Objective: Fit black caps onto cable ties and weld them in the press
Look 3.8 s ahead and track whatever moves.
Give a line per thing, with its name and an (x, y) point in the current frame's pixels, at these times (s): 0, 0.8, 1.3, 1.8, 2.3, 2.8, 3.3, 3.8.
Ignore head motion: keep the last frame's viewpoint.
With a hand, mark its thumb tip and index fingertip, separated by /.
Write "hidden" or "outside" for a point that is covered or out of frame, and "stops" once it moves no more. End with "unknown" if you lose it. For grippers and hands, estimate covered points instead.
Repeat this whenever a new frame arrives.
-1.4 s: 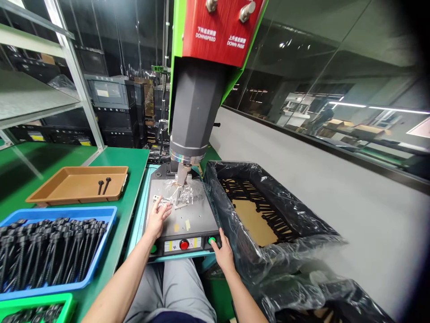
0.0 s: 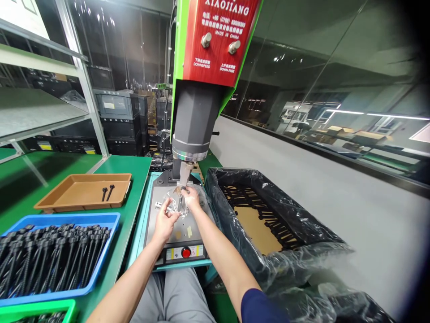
black cable tie with cap: (182, 197) (190, 202) (207, 210) (200, 240) (178, 239) (166, 252) (115, 257) outside
left hand: (180, 212)/(171, 197) (179, 216)/(169, 201) (179, 219)/(170, 203) (164, 231)/(159, 223) (180, 243)/(178, 235) (166, 236)/(166, 231) (121, 252)/(120, 259) outside
right hand: (183, 190)/(182, 187) (193, 197)/(191, 194) (209, 195)/(212, 192) (196, 238)/(196, 226) (178, 245)/(181, 230) (164, 263)/(165, 263) (140, 275)/(144, 266) (165, 269)/(165, 269)

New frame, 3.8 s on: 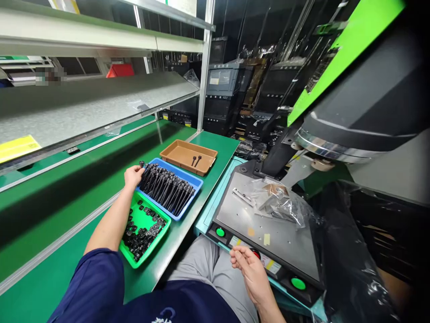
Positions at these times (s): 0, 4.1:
left hand: (144, 169)/(143, 170) (222, 213)/(216, 208)
right hand: (235, 250)/(233, 249) (338, 306)/(340, 301)

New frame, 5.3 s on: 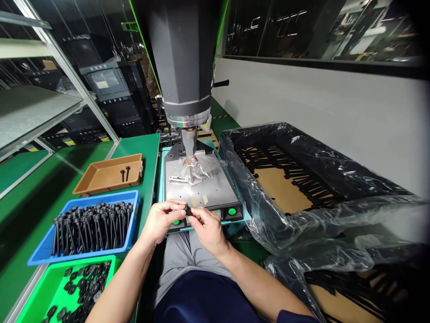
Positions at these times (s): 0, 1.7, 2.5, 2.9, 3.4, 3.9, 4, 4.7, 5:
black cable tie: (191, 214) (209, 202) (196, 176) (193, 173) stops
clear plastic film: (197, 169) (194, 174) (189, 174) (189, 174) (190, 174) (191, 174) (191, 174) (199, 168) (202, 169)
left hand: (185, 213)/(183, 210) (191, 184)/(186, 185) (187, 188)/(186, 181) (188, 186)/(185, 179) (188, 184)/(186, 178) (187, 185)/(186, 179) (187, 185)/(185, 179) (188, 185)/(183, 175) (189, 184)/(182, 175)
right hand: (190, 218)/(188, 214) (206, 187)/(207, 188) (194, 172)/(195, 166) (193, 166)/(193, 161) (191, 162)/(191, 157) (189, 163)/(192, 160) (190, 164)/(193, 159) (216, 156)/(214, 153) (213, 171)/(210, 169)

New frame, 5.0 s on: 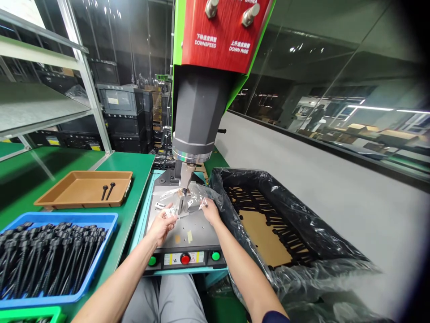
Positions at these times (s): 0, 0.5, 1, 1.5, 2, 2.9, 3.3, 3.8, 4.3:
clear plastic film: (191, 200) (186, 203) (184, 202) (184, 202) (184, 202) (184, 202) (182, 202) (178, 204) (179, 205)
left hand: (178, 216)/(172, 203) (174, 217)/(170, 207) (158, 227)/(151, 220) (147, 258)/(143, 242) (147, 259)/(142, 243) (163, 218)/(162, 215) (172, 214)/(169, 211) (174, 215)/(172, 209) (174, 210)/(172, 211)
right hand: (202, 204)/(199, 202) (201, 224)/(197, 222) (214, 240)/(215, 234) (217, 256)/(222, 239) (216, 256)/(223, 239) (215, 255)/(222, 240) (209, 245)/(207, 239) (188, 204)/(189, 195) (184, 191)/(183, 188)

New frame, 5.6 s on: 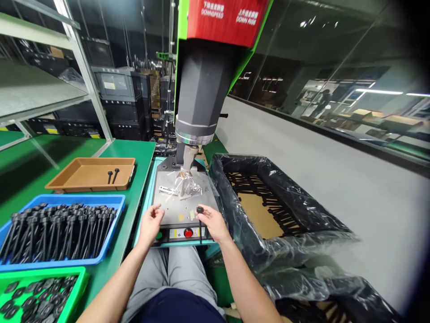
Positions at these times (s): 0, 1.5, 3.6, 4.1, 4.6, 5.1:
black cable tie: (200, 223) outside hidden hidden hidden hidden
black cable tie: hidden hidden hidden hidden (243, 251) (162, 265)
small black cap: hidden hidden hidden (94, 243) (105, 242) (152, 253)
left hand: (167, 210)/(164, 205) (5, 243)/(6, 241) unknown
right hand: (198, 214)/(198, 206) (176, 235)/(180, 218) unknown

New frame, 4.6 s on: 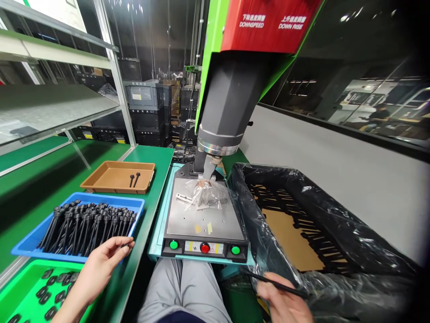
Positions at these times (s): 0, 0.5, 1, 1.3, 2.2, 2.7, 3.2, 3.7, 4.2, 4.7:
black cable tie: (274, 284) (179, 282) (182, 280) (182, 280) (182, 280) (182, 279) (186, 281) (185, 269) (186, 273) (189, 276)
small black cap: (126, 246) (168, 266) (173, 264) (174, 262) (175, 262) (175, 261) (179, 264) (180, 254) (182, 259) (183, 267)
left hand: (132, 247)/(134, 240) (167, 269)/(168, 262) (171, 267)/(173, 260) (171, 264)/(172, 258) (171, 266)/(172, 259) (173, 271)/(176, 259) (178, 272)/(180, 262) (177, 254)/(180, 251) (180, 260)/(180, 257) (184, 259)/(185, 259)
right hand: (257, 283)/(252, 274) (189, 304)/(185, 299) (190, 300)/(189, 296) (192, 302)/(189, 293) (193, 299)/(189, 297) (194, 300)/(189, 295) (196, 304)/(193, 299) (189, 287)/(183, 288) (191, 293)/(186, 290) (195, 291)/(187, 294)

